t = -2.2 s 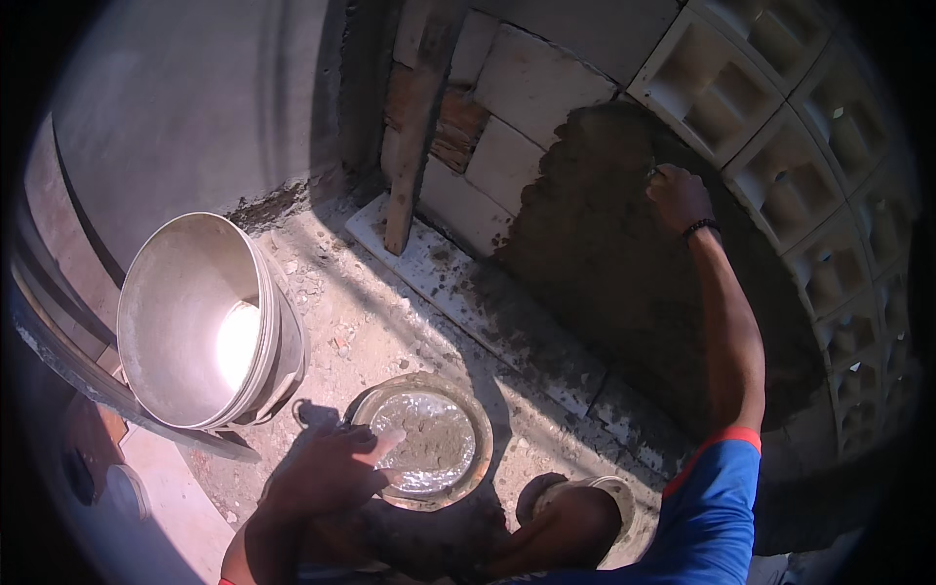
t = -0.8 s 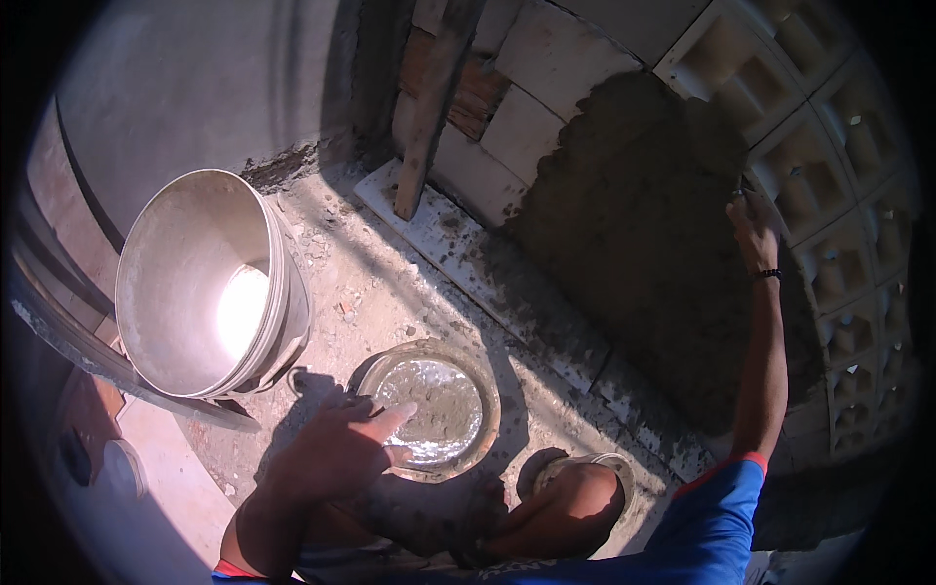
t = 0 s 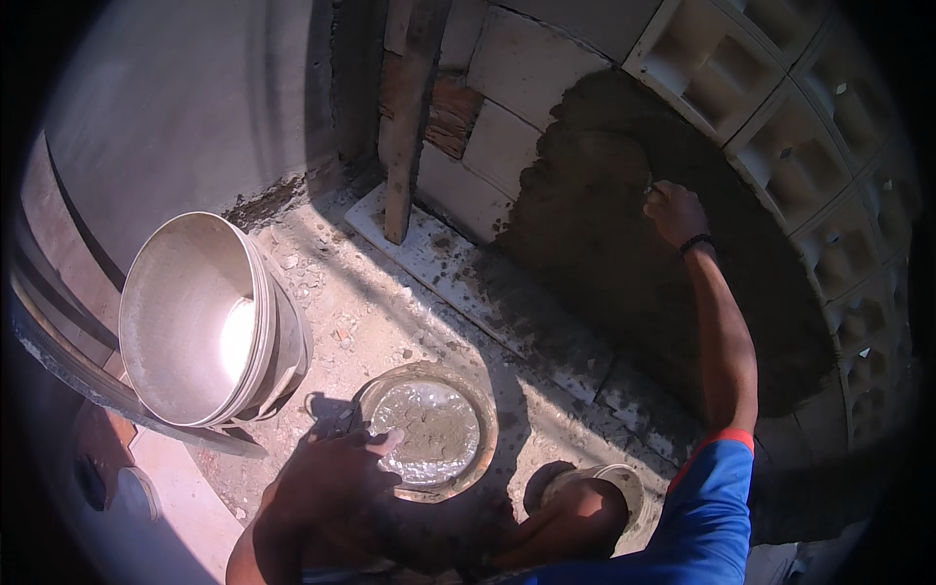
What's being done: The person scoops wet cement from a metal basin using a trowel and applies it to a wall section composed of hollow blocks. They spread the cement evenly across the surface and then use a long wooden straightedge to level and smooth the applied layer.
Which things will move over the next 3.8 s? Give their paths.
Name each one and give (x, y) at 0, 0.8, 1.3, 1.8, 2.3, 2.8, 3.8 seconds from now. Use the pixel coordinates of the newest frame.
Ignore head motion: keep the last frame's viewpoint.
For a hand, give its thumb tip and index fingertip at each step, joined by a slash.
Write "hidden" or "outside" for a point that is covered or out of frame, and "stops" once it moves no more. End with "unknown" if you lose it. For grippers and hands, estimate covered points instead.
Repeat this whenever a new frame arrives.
metal trowel with wooden handle: (632, 170) (689, 179) (499, 404) (459, 418) (530, 354) (657, 164) (689, 120)
left hand: (387, 486)/(391, 452) (389, 482)/(395, 444) (382, 483)/(373, 436) (365, 504)/(373, 462) (377, 480)/(380, 435) (396, 470)/(398, 426) (398, 474)/(392, 430)
right hand: (649, 205)/(652, 193) (697, 225)/(701, 212) (536, 407)/(544, 398) (492, 424)/(496, 412) (578, 389)/(589, 363) (692, 178)/(686, 181) (697, 162)/(703, 157)

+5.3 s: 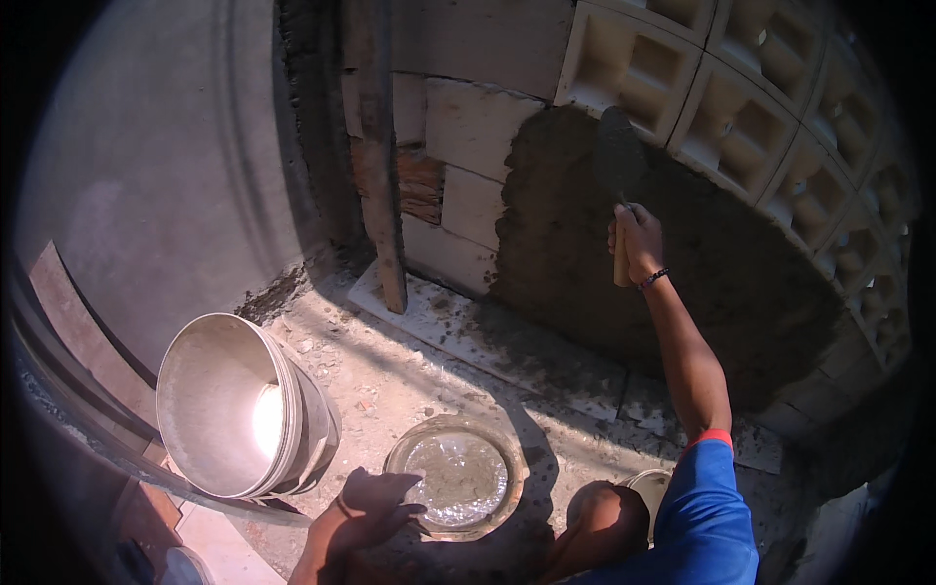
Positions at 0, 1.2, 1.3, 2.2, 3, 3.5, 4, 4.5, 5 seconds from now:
metal trowel with wooden handle: (620, 175) (566, 183) (560, 207) (605, 223) (570, 261) (559, 325) (567, 328) (605, 257) (562, 261)
left hand: (419, 512)/(419, 482) (414, 515)/(416, 483) (413, 514)/(415, 478) (406, 523)/(413, 487) (403, 541)/(403, 501) (406, 553)/(405, 507) (400, 551)/(402, 507) (370, 554)/(379, 517) (367, 561)/(368, 528)
right hand: (618, 208)/(614, 219) (562, 212)/(561, 221) (559, 236)/(565, 241) (616, 249)/(624, 238) (585, 287)/(593, 277) (572, 346)/(576, 340) (577, 350)/(582, 341) (613, 281)/(620, 269) (576, 287)/(583, 274)

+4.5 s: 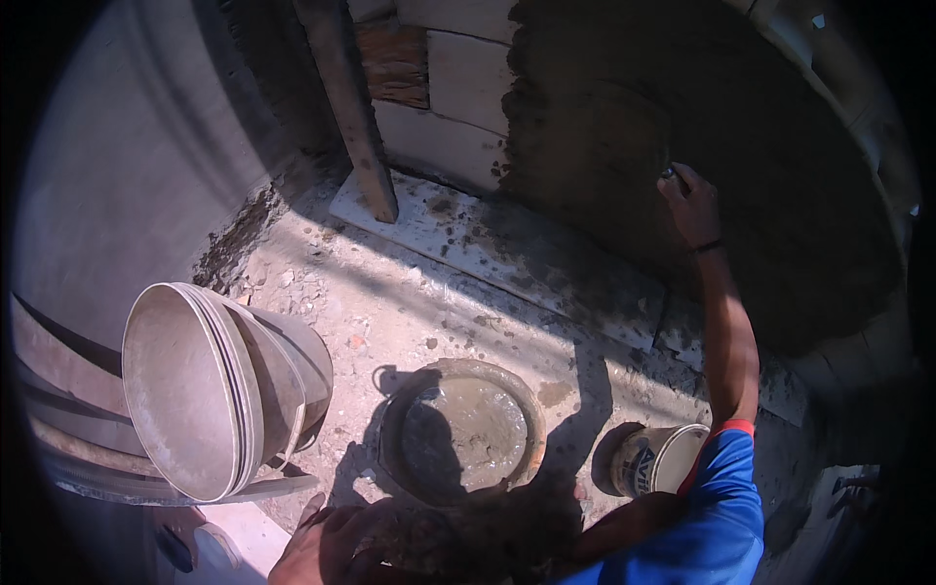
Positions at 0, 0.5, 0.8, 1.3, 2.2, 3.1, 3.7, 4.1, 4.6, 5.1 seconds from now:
metal trowel with wooden handle: (652, 149) (595, 151) (715, 173) (473, 389) (514, 372) (505, 399) (492, 436) (526, 383) (495, 430) (510, 422)
left hand: (366, 551)/(371, 508) (366, 550)/(362, 517) (364, 559)/(357, 526) (383, 577)/(379, 536) outside/(378, 549) outside/(398, 550) outside/(417, 563) outside/(407, 567) outside/(404, 551) outside/(408, 551)
right hand: (663, 182)/(670, 168) (614, 185)/(622, 169) (717, 227)/(720, 217) (509, 421)/(490, 395) (569, 389)/(563, 371) (536, 413)/(547, 400) (526, 445)/(536, 428) (573, 401)/(574, 389) (535, 430)/(544, 417) (538, 430)/(552, 419)

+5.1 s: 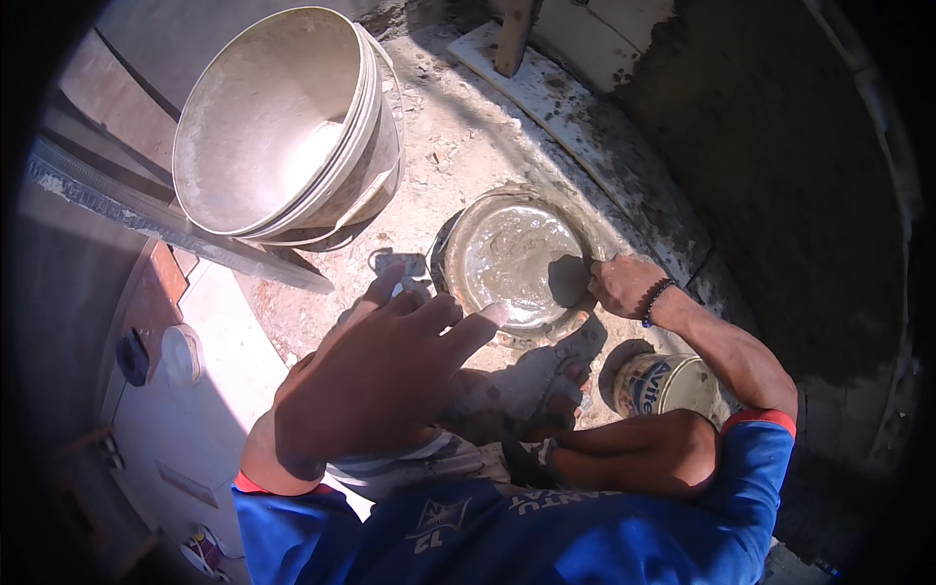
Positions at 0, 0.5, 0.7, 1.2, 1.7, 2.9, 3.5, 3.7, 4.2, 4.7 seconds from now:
metal trowel with wooden handle: (570, 272) (567, 284) (567, 277) (642, 259) (756, 190) (565, 274) (629, 244) (715, 154) (619, 250) (558, 271)
left hand: (458, 410)/(484, 325) (468, 407)/(500, 320) (474, 392)/(509, 303) (489, 369)/(525, 298) (476, 344)/(502, 277) (483, 388)/(521, 309) (493, 403)/(522, 312) (487, 411)/(524, 334) (480, 391)/(514, 312) (465, 421)/(501, 334)
right hand: (596, 286)/(607, 285) (597, 298)/(606, 290) (597, 295)/(603, 287) (685, 296)/(693, 265) (779, 208)/(777, 199) (600, 294)/(603, 278) (675, 263)/(668, 245) (732, 181)/(733, 182) (674, 270)/(667, 253) (591, 295)/(587, 279)

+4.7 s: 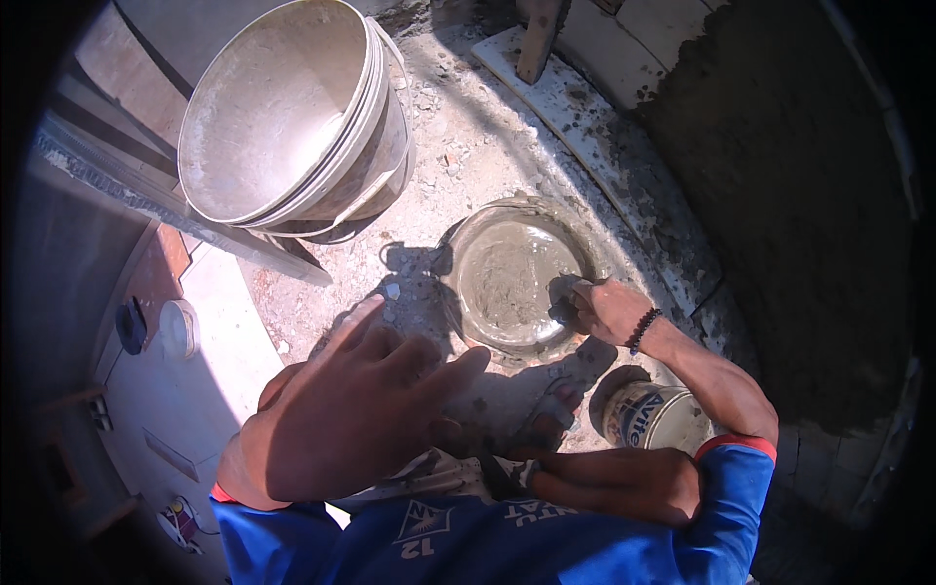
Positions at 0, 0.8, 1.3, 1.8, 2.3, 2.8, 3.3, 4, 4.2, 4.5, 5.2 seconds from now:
metal trowel with wooden handle: (559, 290) (598, 275) (768, 188) (732, 235) (777, 169) (849, 158) (781, 191) (753, 175) (753, 182) (809, 139) (835, 179)
left hand: (435, 439)/(481, 357) (427, 415)/(483, 348) (452, 398)/(502, 337) (466, 405)/(509, 330) (460, 396)/(516, 334) (440, 394)/(489, 340) (436, 401)/(487, 346) (420, 389)/(481, 346) (428, 391)/(486, 345) (443, 390)/(483, 340) (452, 404)/(500, 350)
right hand: (590, 317)/(588, 301) (634, 321)/(644, 300) (792, 225)/(789, 218) (746, 266)/(743, 271) (777, 207)/(782, 200) (837, 202)/(844, 197) (783, 227)/(788, 226) (756, 211)/(761, 208) (758, 217)/(764, 210) (813, 177)/(817, 174) (835, 217)/(844, 212)

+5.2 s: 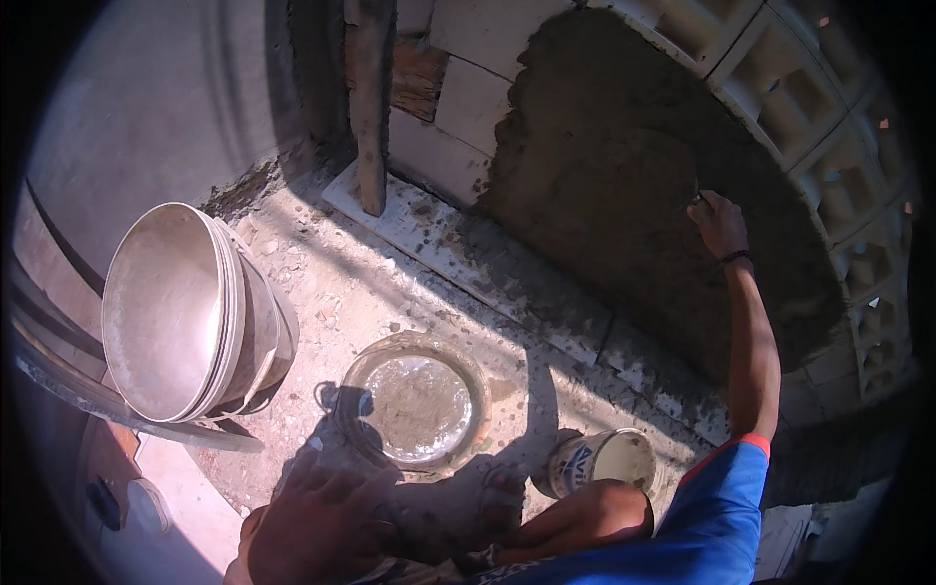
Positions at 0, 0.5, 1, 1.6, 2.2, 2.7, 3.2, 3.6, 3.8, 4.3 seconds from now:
metal trowel with wooden handle: (679, 174) (587, 273) (607, 178) (551, 259) (602, 230) (605, 285) (569, 260) (640, 226) (590, 236) (703, 157)
left hand: (371, 530)/(389, 481) (381, 544)/(388, 486) (380, 551)/(387, 489) (371, 536)/(357, 485) (343, 510)/(337, 479) (342, 526)/(334, 479) (329, 525)/(328, 476) (316, 502)/(322, 465) (323, 500)/(329, 464) (328, 511)/(341, 474)
right hand: (691, 209)/(700, 197) (602, 293)/(604, 282) (624, 210)/(629, 200) (561, 283)/(566, 275) (603, 265)/(611, 251) (613, 304)/(616, 299) (579, 282)/(583, 274) (647, 258)/(657, 246) (605, 261)/(612, 250) (704, 192)/(703, 191)

